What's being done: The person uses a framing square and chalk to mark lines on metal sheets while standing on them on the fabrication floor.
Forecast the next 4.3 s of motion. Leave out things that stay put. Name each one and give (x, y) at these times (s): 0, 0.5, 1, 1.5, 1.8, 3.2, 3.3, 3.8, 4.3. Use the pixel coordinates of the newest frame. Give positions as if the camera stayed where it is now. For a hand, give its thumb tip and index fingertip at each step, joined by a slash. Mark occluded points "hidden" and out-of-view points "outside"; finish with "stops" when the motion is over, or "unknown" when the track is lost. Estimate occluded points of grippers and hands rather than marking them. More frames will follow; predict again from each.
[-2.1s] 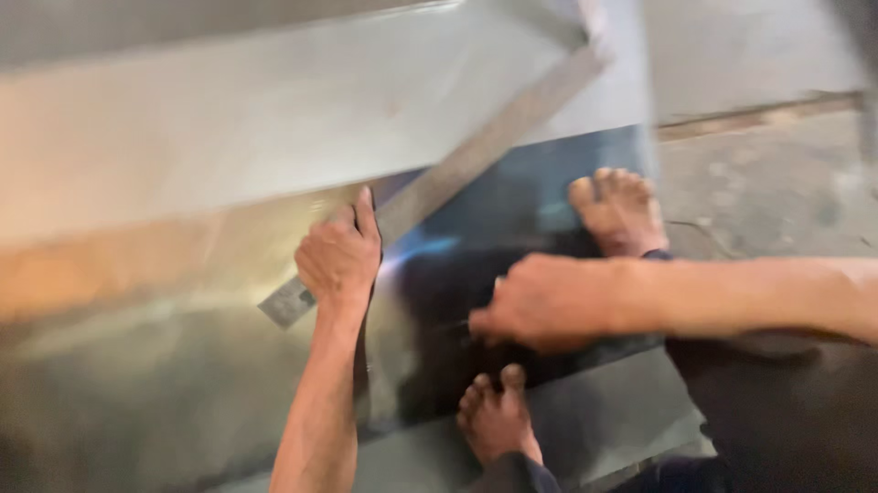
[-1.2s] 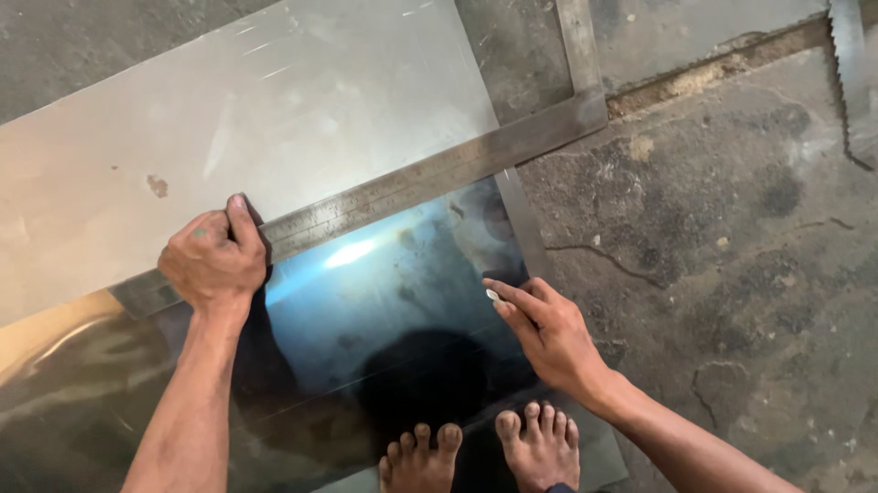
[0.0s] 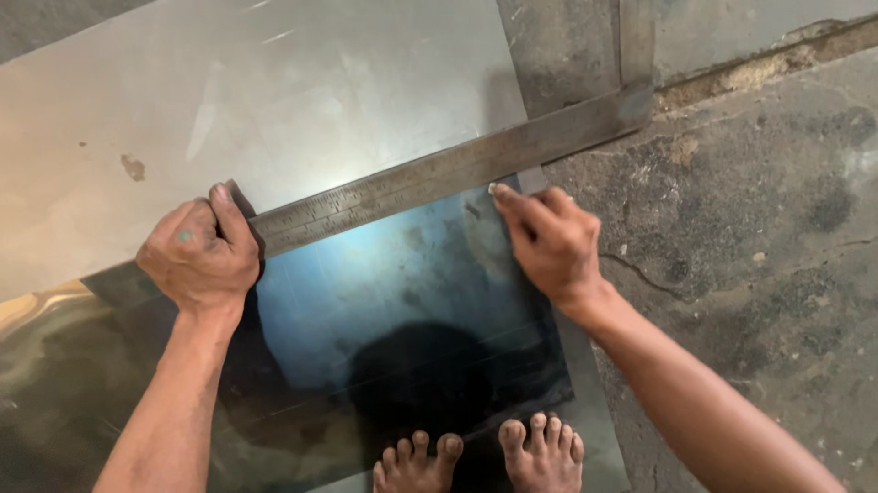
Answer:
steel framing square: (418, 181) (423, 182) (461, 304) (464, 307) (466, 309) (475, 312) (476, 309) (575, 227) (507, 268)
small white chalk piece: (492, 188) (508, 270) (523, 346) (536, 417) (549, 326) (535, 326) (535, 318) (598, 428) hidden
left hand: (216, 193)/(230, 219) (221, 195)/(225, 237) (285, 313)/(285, 354) (292, 328)/(295, 368) (296, 326)/(295, 367) (297, 330)/(299, 366) (294, 331)/(297, 364) (395, 329)/(382, 362) (554, 334)/(515, 338)
right hand: (503, 206)/(500, 188) (512, 299)/(512, 283) (554, 471)/(540, 452) (545, 422)/(544, 402) (556, 335)/(557, 325) (539, 340)/(539, 326) (537, 332)/(539, 318) (562, 474)/(602, 441) (613, 413)/(621, 416)

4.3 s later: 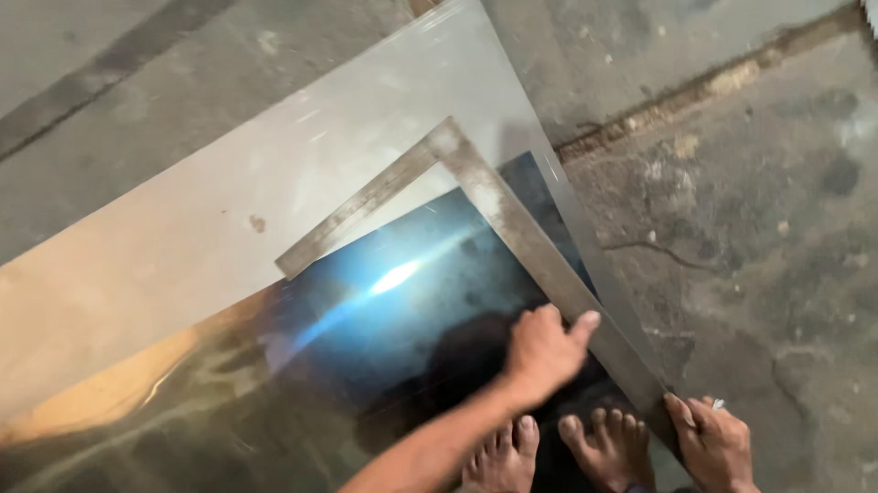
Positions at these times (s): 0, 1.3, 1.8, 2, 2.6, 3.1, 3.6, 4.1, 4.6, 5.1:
steel framing square: (549, 270) (536, 269) (539, 266) (536, 273) (540, 268) (533, 259) (539, 266) (546, 250) stops
left hand: (599, 311)/(566, 323) (440, 151)/(476, 138) (437, 155)/(476, 133) (443, 153)/(479, 129) (447, 154)/(480, 132) (503, 214)/(469, 122) (506, 214)/(467, 122) (435, 162)/(468, 129) (455, 153)/(486, 132) (450, 153)/(487, 134)
right hand: (673, 396)/(682, 399) (615, 475)/(656, 459) (622, 482)/(664, 468) (619, 481)/(656, 469) (602, 346)/(591, 324) (563, 275)/(544, 224) (626, 394)/(607, 342) (630, 476)/(671, 457) stops

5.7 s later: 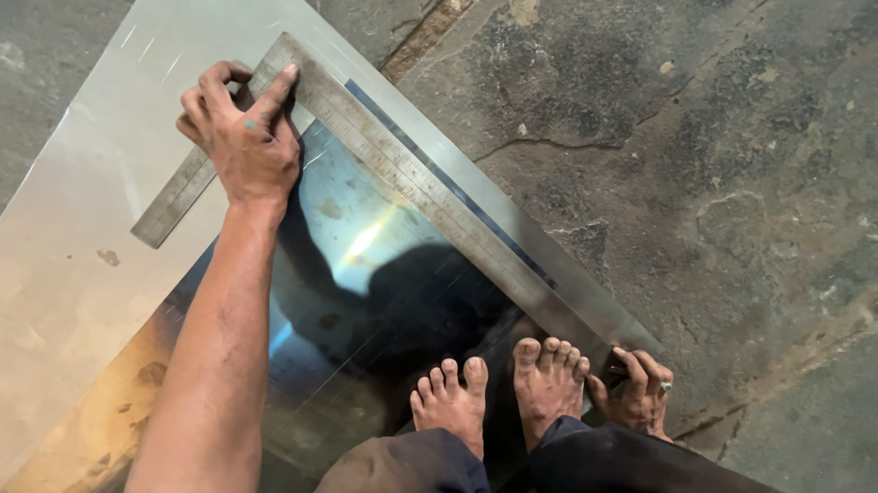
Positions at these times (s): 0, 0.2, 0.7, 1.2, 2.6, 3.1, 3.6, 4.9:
steel framing square: (425, 189) (427, 186) (427, 203) (418, 193) (254, 251) (243, 209) (193, 253) (176, 264)
left hand: (269, 116)/(295, 79) (271, 114)/(296, 77) (273, 110)/(293, 78) (360, 153)/(281, 60) (207, 357)/(159, 348) (159, 341)/(125, 314) (149, 344)/(114, 323) (147, 346)/(120, 320)
right hand: (589, 374)/(622, 349) (589, 374)/(623, 349) (584, 318)/(571, 299) (446, 180)/(404, 130) (285, 253)/(245, 189) (270, 189)/(254, 131) (256, 192)/(220, 136) (230, 337)/(231, 321)

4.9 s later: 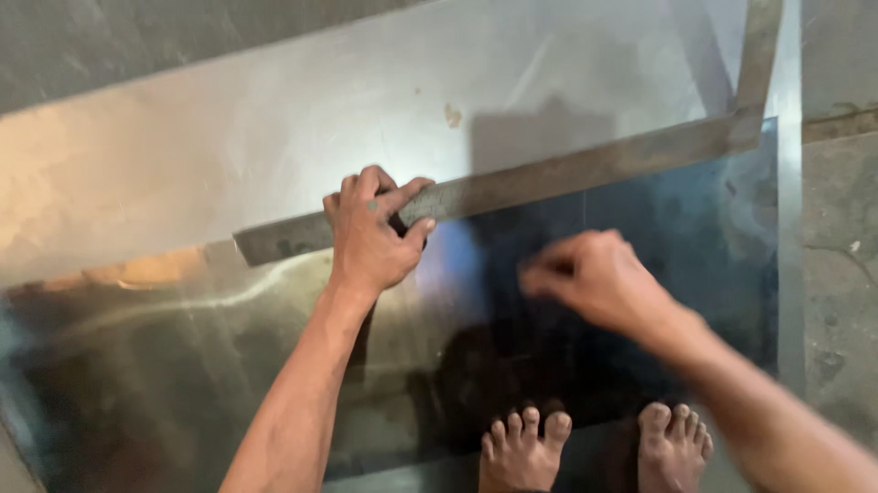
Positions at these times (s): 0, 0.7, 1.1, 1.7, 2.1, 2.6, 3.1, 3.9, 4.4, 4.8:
steel framing square: (542, 179) (537, 193) (535, 183) (541, 185) (534, 184) (607, 309) (618, 301) (557, 324) (559, 328) (570, 319)
small white chalk piece: hidden hidden (513, 211) (503, 218) hidden hidden hidden (623, 395) (574, 368) (571, 340)
left hand: (431, 232)/(426, 192) (433, 235)/(427, 194) (432, 231)/(428, 190) (433, 232)/(431, 193) (431, 228)/(427, 187) (463, 349)/(460, 310) (469, 358)/(457, 316) (462, 363)/(449, 324) (467, 362)/(456, 323) (468, 360)/(457, 319)
right hand: (528, 274)/(526, 259) (526, 300)/(533, 285) (517, 220)/(518, 207) (505, 226)/(508, 215) (572, 404)/(570, 390) (675, 333)/(708, 272) (674, 315)/(709, 268) (636, 411)/(627, 373) (581, 380)/(581, 367) (574, 347)/(574, 333)

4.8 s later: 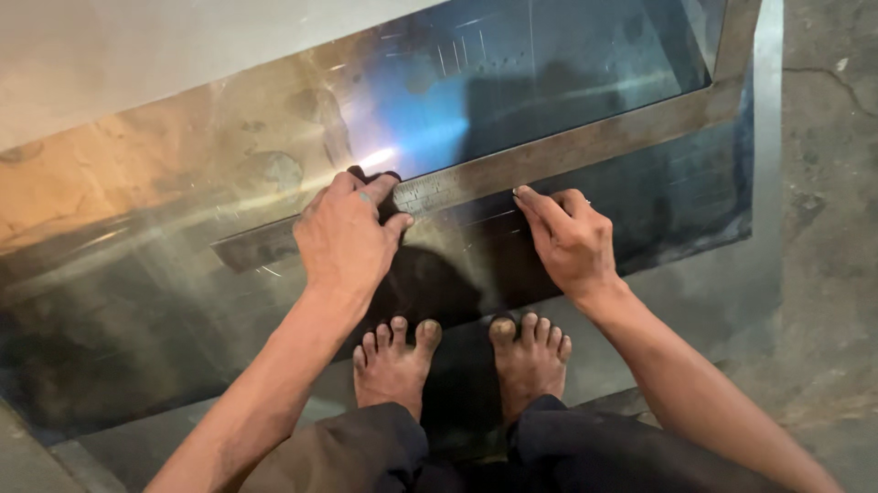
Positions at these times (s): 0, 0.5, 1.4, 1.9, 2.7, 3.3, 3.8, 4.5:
steel framing square: (514, 167) (513, 168) (509, 164) (519, 159) (523, 166) (466, 70) (450, 165) (450, 176)
small white chalk piece: (517, 192) (501, 197) (490, 196) (474, 217) (474, 299) hidden hidden hidden
left hand: (407, 222)/(391, 178) (405, 223)/(391, 182) (407, 220)/(391, 176) (407, 220)/(393, 179) (406, 225)/(389, 189) (538, 230)/(523, 222) (311, 5)/outside (340, 0)/outside
right hand: (521, 199)/(520, 183) (508, 205)/(505, 194) (497, 207)/(494, 193) (492, 231)/(484, 218) (471, 327)/(495, 302) (546, 291)/(583, 252) (542, 379)/(585, 363) (494, 401)/(535, 387)

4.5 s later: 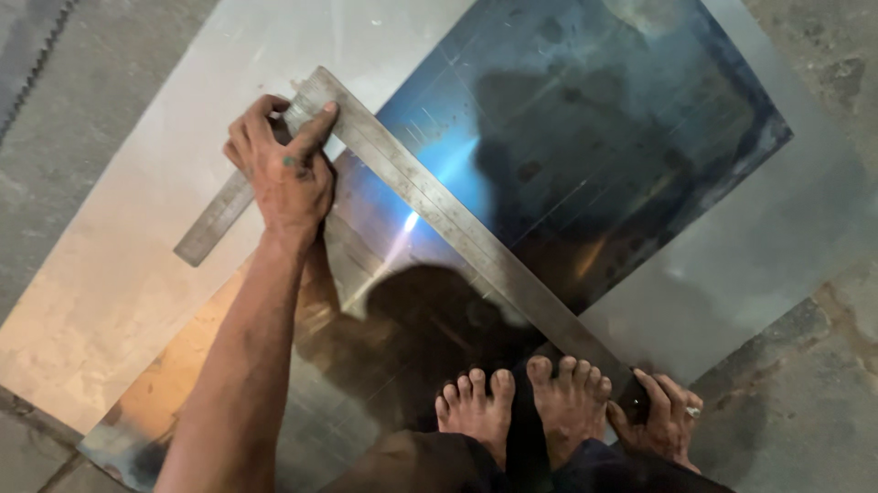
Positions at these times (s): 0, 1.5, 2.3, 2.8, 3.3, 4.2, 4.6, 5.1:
steel framing square: (460, 227) (451, 228) (448, 222) (469, 223) (464, 215) (465, 218) (466, 226) (467, 210)
left hand: (308, 149)/(334, 109) (371, 167)/(332, 107) (346, 144)/(329, 105) (320, 114)/(320, 87) (320, 130)/(344, 88) (391, 164)/(335, 92) (391, 153)/(340, 97) (322, 114)/(323, 74)
right hand: (609, 405)/(643, 377) (454, 199)/(434, 156) (612, 323)/(611, 299) (617, 395)/(652, 372) (619, 400)/(654, 376) (643, 358)/(644, 330) (421, 130)/(390, 96) (627, 367)/(644, 336)

